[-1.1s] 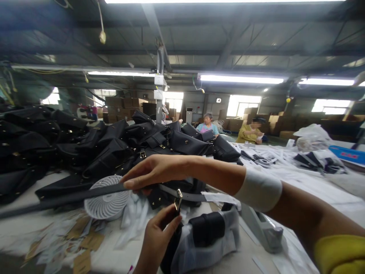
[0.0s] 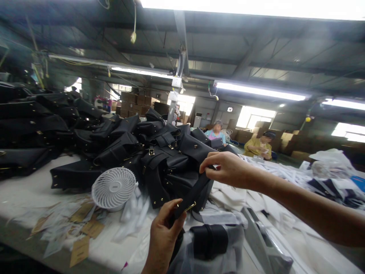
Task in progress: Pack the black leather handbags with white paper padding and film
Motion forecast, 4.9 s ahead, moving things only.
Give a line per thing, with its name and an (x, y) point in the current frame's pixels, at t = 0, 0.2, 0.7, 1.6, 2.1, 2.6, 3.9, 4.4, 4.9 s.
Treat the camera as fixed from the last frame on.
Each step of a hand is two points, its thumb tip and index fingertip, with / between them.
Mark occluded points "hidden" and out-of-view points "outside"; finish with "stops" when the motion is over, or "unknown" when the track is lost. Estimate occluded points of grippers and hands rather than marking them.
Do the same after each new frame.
left hand: (185, 212)/(182, 201) (185, 212)/(182, 201) (182, 209)/(178, 199) (182, 210)/(176, 198) (184, 211)/(177, 199) (180, 220)/(178, 207) unknown
right hand: (208, 171)/(200, 175) (208, 169)/(201, 172) (203, 168)/(203, 173) (194, 174)/(201, 177) (182, 197)/(189, 198) (191, 209)/(181, 202) (185, 200)/(180, 193) (187, 200)/(182, 194) (188, 197)/(183, 193)

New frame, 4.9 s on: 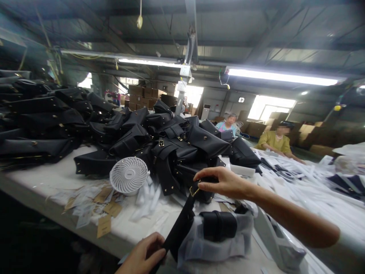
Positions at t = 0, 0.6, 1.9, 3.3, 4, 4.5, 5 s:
black leather handbag with buckled strap and white wrapping: (212, 232) (218, 229) (217, 232) (213, 237) (211, 240) stops
left hand: (167, 247)/(166, 250) (163, 197)/(159, 190) (195, 213)/(191, 204) (195, 219)/(192, 209) (196, 223)/(193, 213) stops
right hand: (200, 185)/(195, 182) (181, 204)/(169, 192) (211, 214)/(202, 200) (205, 219)/(198, 208) (203, 221)/(194, 212) (200, 220)/(194, 211) (197, 213)/(191, 207)

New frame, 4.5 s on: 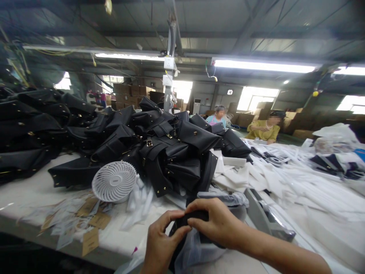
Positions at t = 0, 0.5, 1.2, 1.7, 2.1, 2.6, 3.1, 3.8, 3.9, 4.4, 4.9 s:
black leather handbag with buckled strap and white wrapping: (204, 244) (203, 245) (205, 236) (206, 232) (205, 231) (210, 233) (216, 237) (213, 230) (212, 230) (212, 235) (208, 233)
left hand: (187, 226)/(185, 217) (186, 227)/(186, 215) (179, 223)/(176, 217) (160, 230)/(157, 228) unknown
right hand: (192, 223)/(185, 213) (188, 216)/(181, 210) (187, 212)/(191, 220) (190, 179)/(187, 204) (190, 181)/(183, 201) (202, 188)/(199, 201) (202, 182)/(197, 180) (190, 236)/(189, 226) (190, 233)/(189, 225) (190, 241)/(190, 228) (189, 241)/(188, 230)

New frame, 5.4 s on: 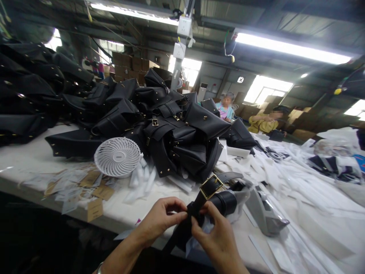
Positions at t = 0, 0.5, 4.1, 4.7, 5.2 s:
black leather handbag with buckled strap and white wrapping: (214, 214) (212, 209) (212, 198) (228, 207) (237, 215)
long white film sleeve: hidden hidden (242, 167) (244, 171) (253, 171)
right hand: (195, 218)/(194, 212) (193, 214)/(192, 202) (238, 171)/(244, 162) (243, 169)/(241, 164) (254, 176)/(251, 167)

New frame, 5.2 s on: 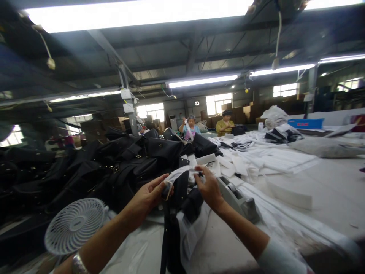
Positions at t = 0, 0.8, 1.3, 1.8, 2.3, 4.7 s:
long white film sleeve: (180, 172) (178, 175) (175, 177) (177, 177) (177, 178) (171, 181)
left hand: (168, 183)/(169, 175) (167, 191)/(172, 201) (160, 192)/(164, 195) (161, 195)/(166, 192) (154, 193)/(168, 197) (224, 263)/(223, 255)
right hand: (195, 175)/(193, 168) (192, 174)/(191, 163) (196, 176)/(192, 163) (198, 170)/(194, 169) (197, 170)/(194, 169) (259, 222)/(253, 225)

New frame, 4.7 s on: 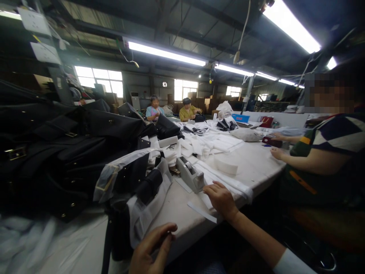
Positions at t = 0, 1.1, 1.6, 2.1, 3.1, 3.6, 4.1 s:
short translucent film sleeve: (206, 200) (180, 200) (156, 250) outside outside outside outside
left hand: (176, 233)/(176, 225) (177, 197)/(177, 200) (155, 236)/(158, 233) unknown
right hand: (207, 190)/(202, 192) (181, 199)/(182, 194) (171, 189)/(169, 183) (122, 269)/(117, 270) outside outside outside

